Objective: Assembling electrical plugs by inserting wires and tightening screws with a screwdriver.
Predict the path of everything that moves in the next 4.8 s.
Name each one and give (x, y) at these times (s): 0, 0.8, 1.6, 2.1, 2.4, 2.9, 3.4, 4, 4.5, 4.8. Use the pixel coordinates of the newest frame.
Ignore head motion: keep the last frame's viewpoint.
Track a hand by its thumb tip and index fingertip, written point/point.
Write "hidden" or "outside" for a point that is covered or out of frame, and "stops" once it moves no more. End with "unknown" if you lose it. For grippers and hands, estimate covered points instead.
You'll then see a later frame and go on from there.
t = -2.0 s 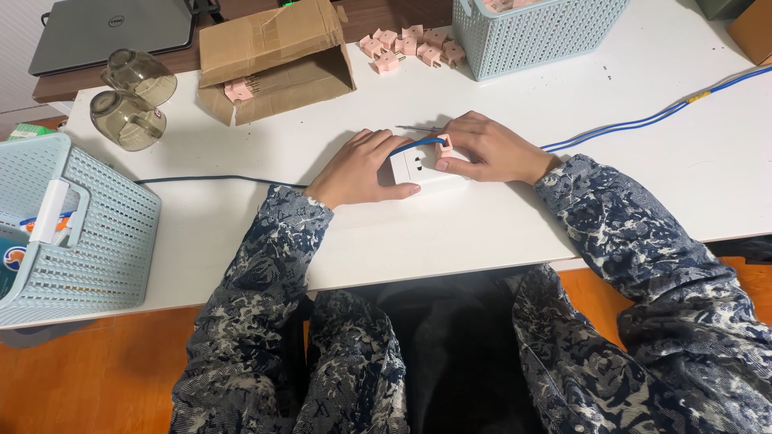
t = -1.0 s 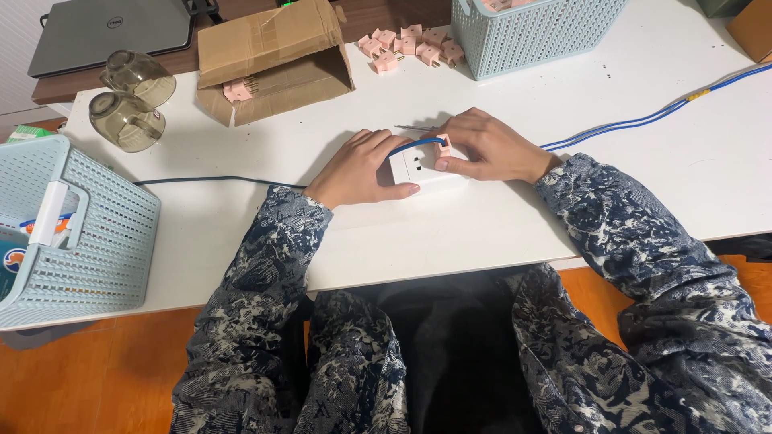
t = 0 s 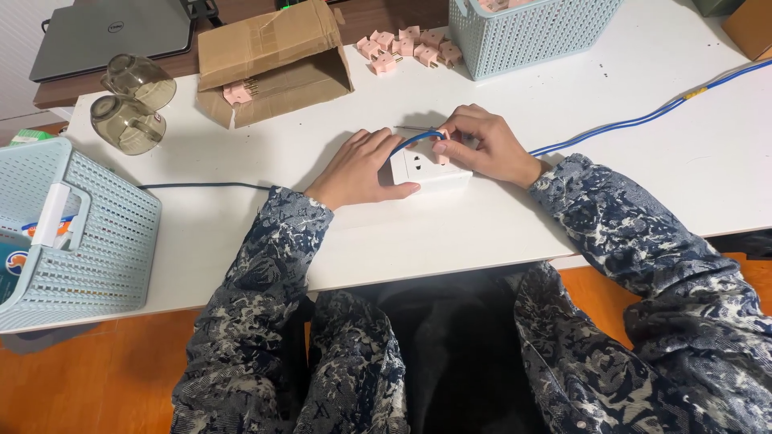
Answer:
white socket box: (429, 165) (429, 165) (429, 165) (427, 167) (432, 154) (440, 98) stops
pink plug body: (443, 146) (436, 127) (406, 115) (404, 113) (403, 112) (406, 113) (425, 126) (416, 140) (416, 144) (420, 156)
clear-handled screwdriver: (427, 130) (427, 130) (450, 107) (454, 130) (452, 139) (485, 95) (457, 104) (443, 125) (442, 81) (459, 89)
dark blue cable: (247, 184) (248, 188) (255, 180) (256, 181) (258, 182) (251, 181) (257, 180) (265, 175) (272, 176) (273, 174)
left hand: (414, 194)/(403, 147) (396, 145)/(393, 138) (366, 124)/(370, 119) (366, 122)/(369, 119) (364, 121)/(369, 118) (369, 123)/(375, 121) (381, 131)/(386, 127) (407, 152)/(407, 129) (416, 154)/(420, 130) (416, 166)/(427, 149)
right hand: (431, 147)/(436, 140) (426, 137)/(424, 119) (458, 116)/(452, 109) (448, 179)/(456, 141) (451, 162)/(456, 126) (459, 97)/(454, 63) (423, 117)/(423, 140) (415, 142)/(430, 141) (458, 93)/(439, 98) (451, 93)/(465, 81)

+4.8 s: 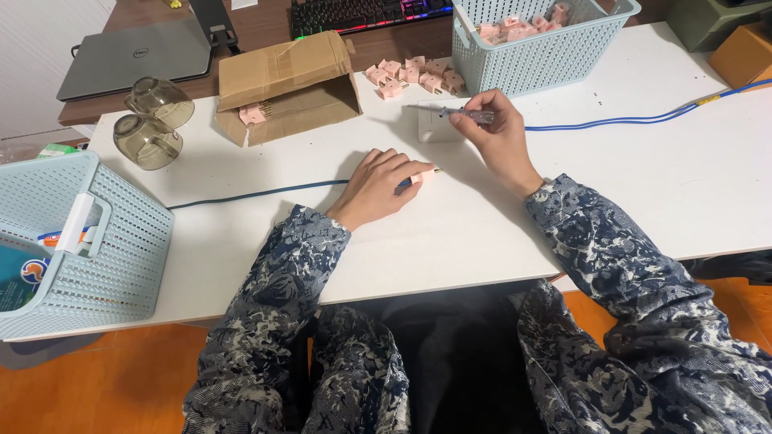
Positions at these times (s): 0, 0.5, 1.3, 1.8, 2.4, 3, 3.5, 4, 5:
clear-handled screwdriver: (461, 113) (466, 112) (453, 121) (440, 146) (432, 152) stops
left hand: (419, 184)/(430, 169) (427, 189)/(434, 181) (427, 191)/(422, 165) (426, 192)/(418, 167) (428, 193)/(419, 167) (436, 194)/(423, 168) (438, 195)/(427, 164) (433, 196)/(428, 181) (431, 196)/(426, 181)
right hand: (453, 116)/(466, 105) (461, 109)/(460, 89) (453, 118)/(455, 99) (437, 148)/(432, 127) (433, 153)/(424, 128) (425, 152)/(420, 128) (427, 155)/(420, 133) (432, 151)/(424, 129) (434, 147)/(423, 123)

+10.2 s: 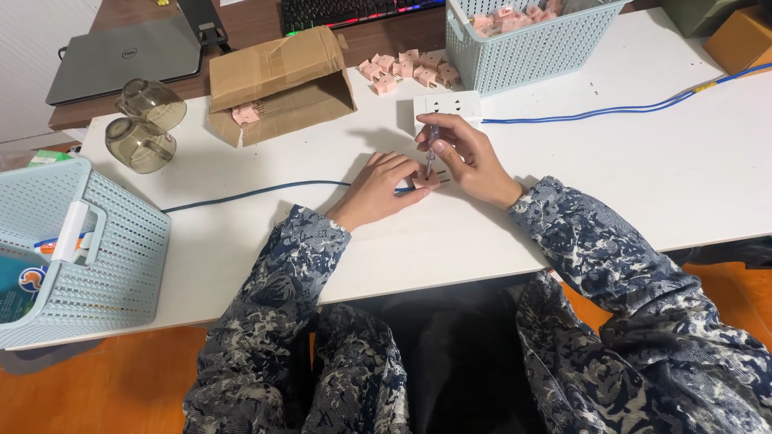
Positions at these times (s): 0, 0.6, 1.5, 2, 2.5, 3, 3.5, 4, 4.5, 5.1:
pink plug body: (426, 180) (427, 179) (425, 180) (425, 174) (408, 169) (385, 149) (381, 146) (389, 151) (409, 168) (414, 175)
clear-handled screwdriver: (432, 148) (432, 150) (429, 150) (459, 126) (466, 136) (453, 169) (433, 168) (437, 149) (437, 169) (443, 165)
dark blue cable: (277, 186) (277, 186) (276, 188) (276, 187) (262, 190) (252, 194) (250, 195) (255, 196) (266, 198) (268, 200)
left hand: (428, 192)/(421, 176) (427, 194)/(423, 177) (427, 194)/(423, 175) (419, 177)/(421, 170) (396, 155)/(405, 141) (369, 136)/(373, 125) (365, 133)/(370, 121) (375, 139)/(382, 128) (407, 174)/(412, 153) (410, 194)/(410, 148)
right hand: (433, 143)/(419, 116) (431, 146)/(419, 119) (427, 150)/(419, 119) (464, 116)/(466, 86) (444, 135)/(438, 124) (430, 190)/(417, 187) (409, 184)/(395, 178) (410, 163)/(405, 135) (411, 183)/(408, 163) (415, 182)/(414, 166)

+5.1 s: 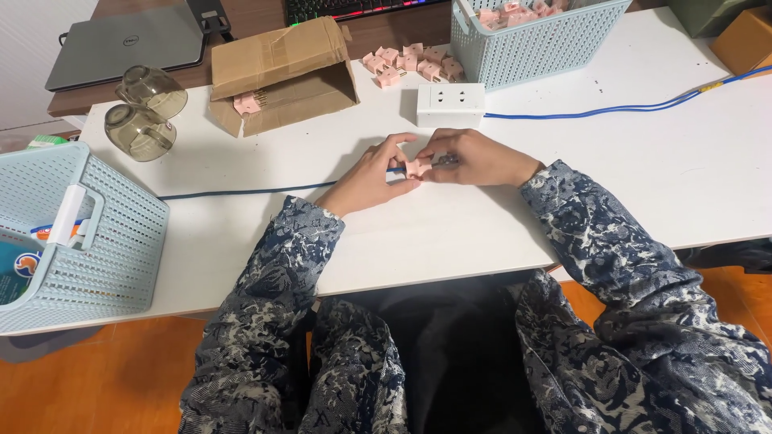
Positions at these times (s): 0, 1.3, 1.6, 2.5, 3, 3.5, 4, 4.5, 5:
clear-handled screwdriver: (448, 159) (460, 134) (458, 133) (455, 152) (454, 154) (470, 133) (475, 132) (456, 104) (459, 97)
small pink plug insert: hidden (427, 169) (427, 169) (428, 162) (426, 158) (435, 152) (446, 146) (458, 139) (458, 139)
left hand: (413, 188)/(414, 141) (415, 185)/(423, 149) (411, 182)/(425, 154) (410, 183)/(421, 154) (417, 169)/(423, 150) (419, 174)/(423, 152) (414, 162)/(417, 154) (412, 160)/(417, 166) (412, 154)/(417, 140)
right hand: (419, 175)/(418, 159) (443, 136)/(437, 136) (435, 141)/(438, 130) (431, 170)/(434, 156) (429, 168)/(427, 154) (441, 148)/(446, 135) (450, 148)/(456, 127) (448, 120)/(439, 91) (461, 99)/(460, 82)

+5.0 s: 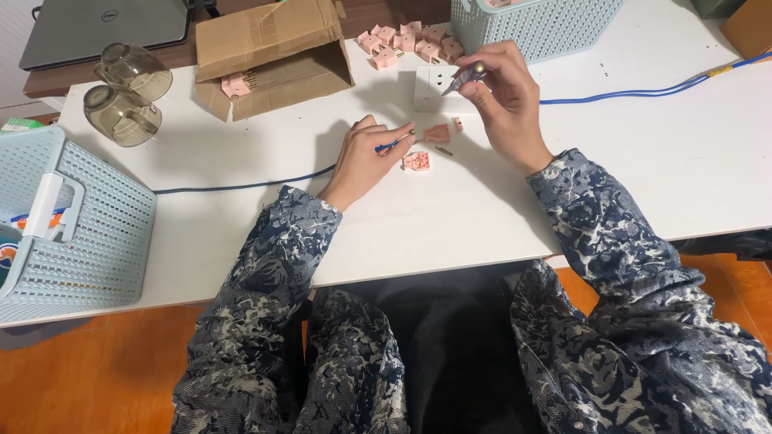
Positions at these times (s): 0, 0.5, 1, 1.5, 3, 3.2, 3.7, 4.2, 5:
clear-handled screwdriver: (461, 80) (455, 93) (447, 106) (444, 114) (445, 113) (447, 111) (482, 90) (443, 129) (441, 133)
left hand: (410, 140)/(415, 125) (413, 142)/(416, 131) (415, 148)/(417, 136) (415, 149)/(418, 149) (416, 149)/(413, 158) (417, 151)/(422, 151) (417, 152)/(417, 150) (415, 148)/(412, 144) (415, 147)/(411, 145)
right hand: (463, 83)/(462, 63) (461, 93)/(461, 70) (450, 105)/(450, 84) (436, 121)/(453, 100) (448, 113)/(441, 85) (452, 106)/(447, 78) (461, 103)/(468, 64) (418, 143)/(420, 133) (419, 142)/(423, 133)

